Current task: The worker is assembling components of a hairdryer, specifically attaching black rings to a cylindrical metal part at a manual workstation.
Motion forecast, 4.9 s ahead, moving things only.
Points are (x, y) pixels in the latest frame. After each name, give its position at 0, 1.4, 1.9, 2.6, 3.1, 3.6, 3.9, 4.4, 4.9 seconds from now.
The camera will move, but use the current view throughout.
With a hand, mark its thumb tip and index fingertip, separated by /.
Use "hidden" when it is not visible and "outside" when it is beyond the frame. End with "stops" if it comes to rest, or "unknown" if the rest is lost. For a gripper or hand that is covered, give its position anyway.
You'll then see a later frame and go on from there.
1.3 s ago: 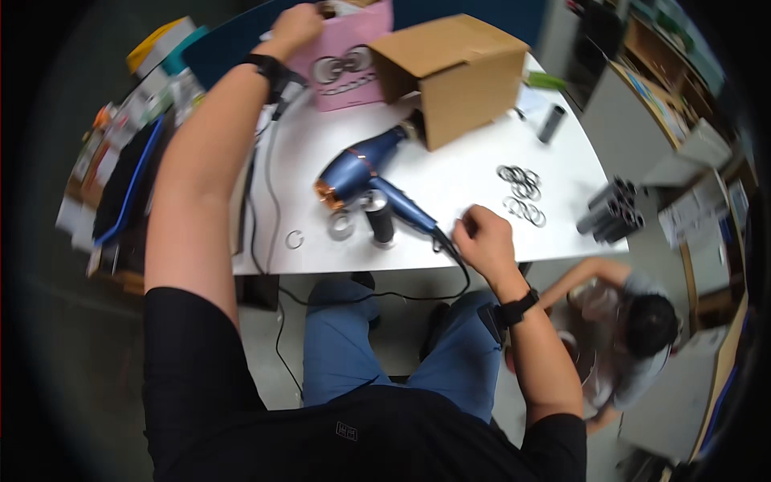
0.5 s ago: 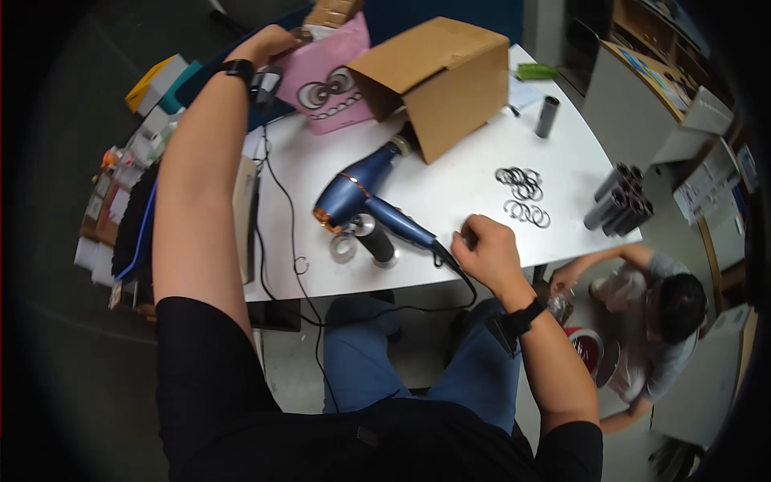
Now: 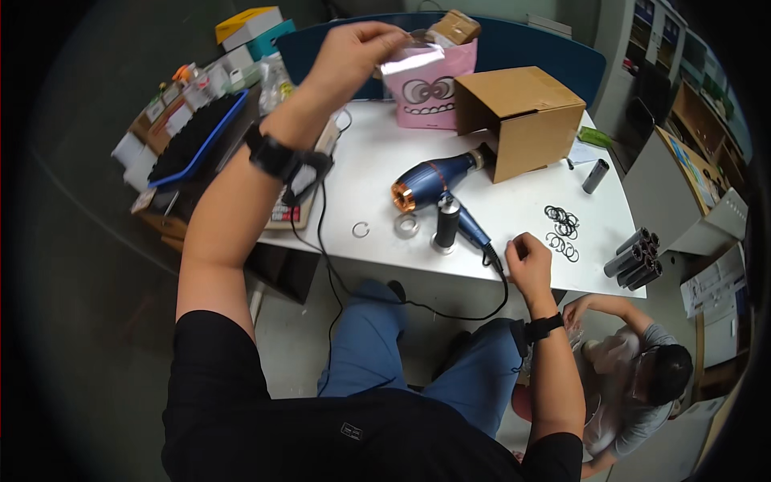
clear plastic shrink sleeve: (412, 58) (419, 316) (434, 323) (451, 188) (445, 200) (445, 208) (449, 205) (464, 177) (463, 219)
left hand: (398, 37)/(407, 39) (420, 316)/(428, 305) (422, 313)/(425, 307) (425, 170)/(434, 165) (421, 189)/(431, 181) (433, 192)/(432, 189) (435, 196)/(433, 189) (440, 175)/(453, 164) (445, 220)/(450, 216)
right hand: (512, 243)/(515, 250) (425, 338)/(433, 336) (435, 336)/(450, 331) (452, 167)/(490, 169) (438, 178)/(481, 167) (439, 189)/(460, 180) (467, 205)/(479, 187) (476, 215)/(482, 213) (472, 236)/(479, 234)

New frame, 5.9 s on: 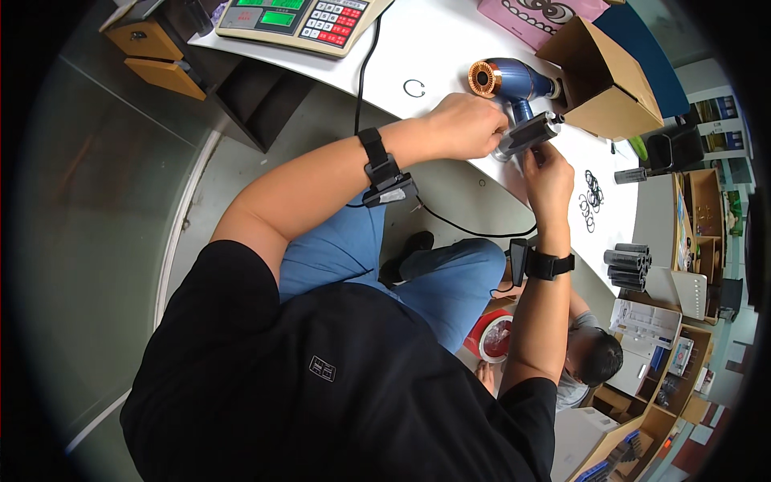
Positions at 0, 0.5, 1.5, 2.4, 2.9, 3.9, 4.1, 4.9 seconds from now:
clear plastic shrink sleeve: (525, 135) (524, 138) (510, 130) (499, 126) (500, 113) (494, 121) (494, 119) (498, 114)
silver metal collar ring: (474, 109) (474, 109) (544, 99) (541, 113) (520, 100) (513, 94) (515, 95) (520, 93)
black tube on metal base: (524, 136) (524, 139) (516, 134) (509, 132) (512, 121) (500, 125) stops
steel cylindrical mandrel: (551, 122) (551, 124) (540, 119) (536, 110) (537, 108) (527, 101) stops
left hand: (496, 137)/(493, 135) (490, 158)/(488, 155) (531, 114)/(560, 63) (521, 127)/(540, 71) (523, 136)/(505, 112) (467, 130)/(482, 105) (465, 127)/(480, 100) (548, 441)/(518, 423)
right hand: (527, 149)/(533, 148) (506, 159)/(513, 154) (476, 151)/(500, 150) (476, 147)/(499, 147) (494, 140)/(500, 146) (480, 148)/(494, 129) stops

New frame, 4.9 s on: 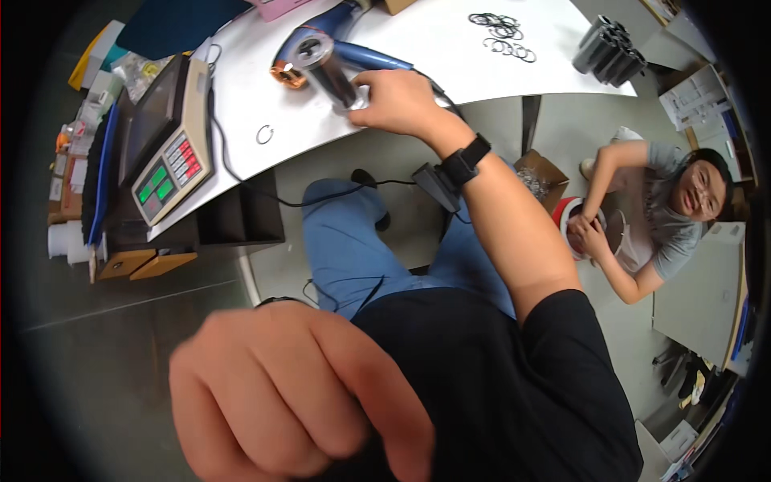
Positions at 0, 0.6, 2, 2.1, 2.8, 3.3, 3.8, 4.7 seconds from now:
blue hair dryer: (316, 31) (316, 31) (316, 31) (301, 42) outside (584, 60) (515, 74) (477, 64)
left hand: (281, 481)/(266, 446) outside (197, 418)/(211, 409) (188, 396)/(207, 389) (272, 149)/(272, 133) (297, 60)/(306, 41) (298, 61)/(307, 44) (292, 64)/(302, 45)
right hand: (353, 117)/(352, 90) (353, 118)/(355, 91) (363, 87)/(361, 65) (365, 53)/(361, 31) outside (610, 145)/(579, 130) (563, 126)/(532, 136) (537, 106)/(511, 126)

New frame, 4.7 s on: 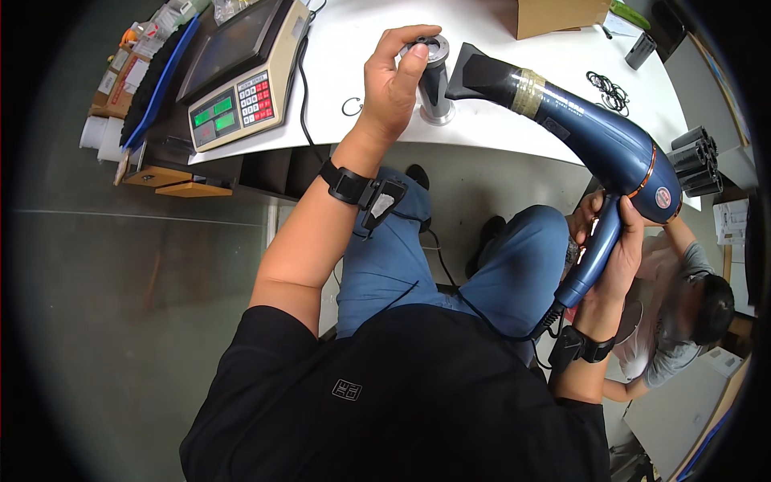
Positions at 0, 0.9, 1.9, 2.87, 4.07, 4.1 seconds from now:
blue hair dryer: (602, 145) (595, 155) (578, 174) (580, 155) (540, 211) (539, 210)
right hand: (625, 196)/(597, 204) (619, 202)/(585, 211) (595, 212)/(570, 223) (604, 202)/(576, 212) (535, 236)/(544, 215) (536, 235)/(545, 214)

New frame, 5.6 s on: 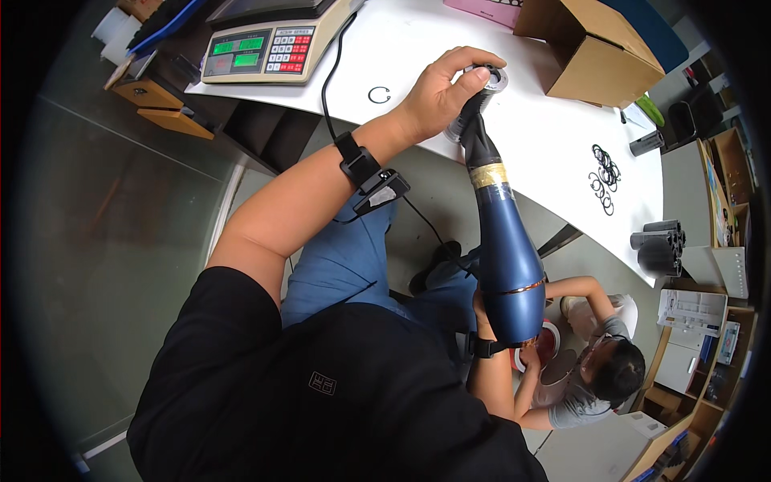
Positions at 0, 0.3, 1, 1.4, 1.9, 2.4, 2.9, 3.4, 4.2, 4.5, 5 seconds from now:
blue hair dryer: (505, 247) (516, 250) (504, 241) (516, 236) (525, 242) (511, 244) (521, 243) (510, 243) (520, 251) (510, 247) (567, 238)
silver metal collar ring: (492, 78) (493, 80) (494, 81) (494, 80) (497, 85) (495, 85) (495, 86) (499, 86) (500, 93) (501, 91) (481, 21)
left hand: (486, 73)/(502, 68) (489, 76)/(503, 72) (492, 79)/(504, 67) (492, 72)/(494, 59) (501, 83)/(485, 67) (503, 80)/(486, 68) (506, 85)/(480, 72) (509, 83)/(492, 72) (519, 90)/(487, 75) (519, 87)/(484, 71) (505, 42)/(491, 21)
right hand: (490, 275)/(503, 260) (500, 277)/(509, 259) (513, 274)/(506, 249) (526, 272)/(524, 246) (528, 275)/(529, 248) (498, 269)/(507, 246) (499, 259)/(520, 245) (496, 264)/(510, 248) (499, 273)/(516, 253) (489, 266)/(511, 253) (555, 275)/(532, 271)

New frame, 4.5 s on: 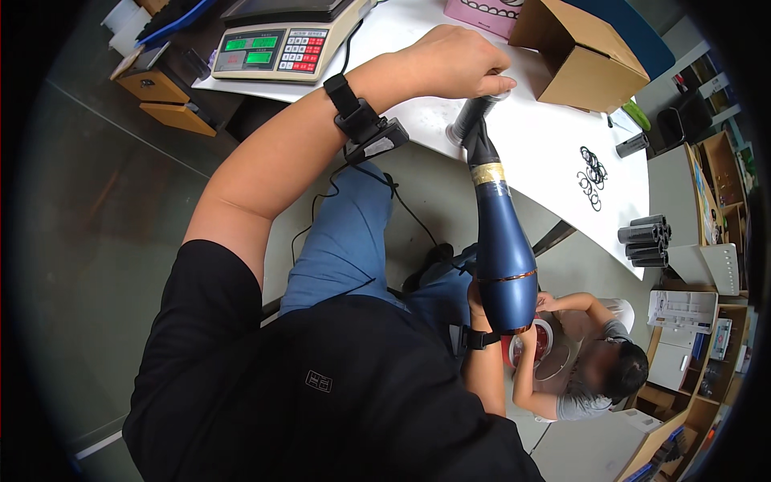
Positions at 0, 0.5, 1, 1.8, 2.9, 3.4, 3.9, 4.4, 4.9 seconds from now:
blue hair dryer: (502, 243) (557, 228) (559, 220) (593, 190) (634, 138) (645, 116) (643, 105) (642, 113) (652, 112)
silver metal collar ring: (495, 93) (479, 31) (454, 53) (416, 91) stops
black tube on metal base: (471, 117) (471, 115) (473, 109) (465, 102) (461, 104) (461, 104) (461, 104) (476, 104) (477, 103)
steel cylindrical mandrel: hidden (489, 88) (489, 88) (490, 94) (418, 37) (419, 61) (419, 52) stops
left hand: (511, 90)/(479, 76) (499, 50)/(487, 31) (463, 122)/(470, 90) (493, 116)/(477, 88) outside (432, 26)/(430, 21) (484, 109)/(482, 82) (501, 127)/(479, 105) (503, 129)/(494, 99)
right hand: (483, 263)/(503, 249) (547, 263)/(525, 260) (555, 261)/(526, 262) (584, 226)/(558, 223) (639, 179)/(618, 186) (677, 160)/(665, 187) (675, 146)/(665, 168) (669, 163)/(656, 176) (678, 163)/(665, 172)

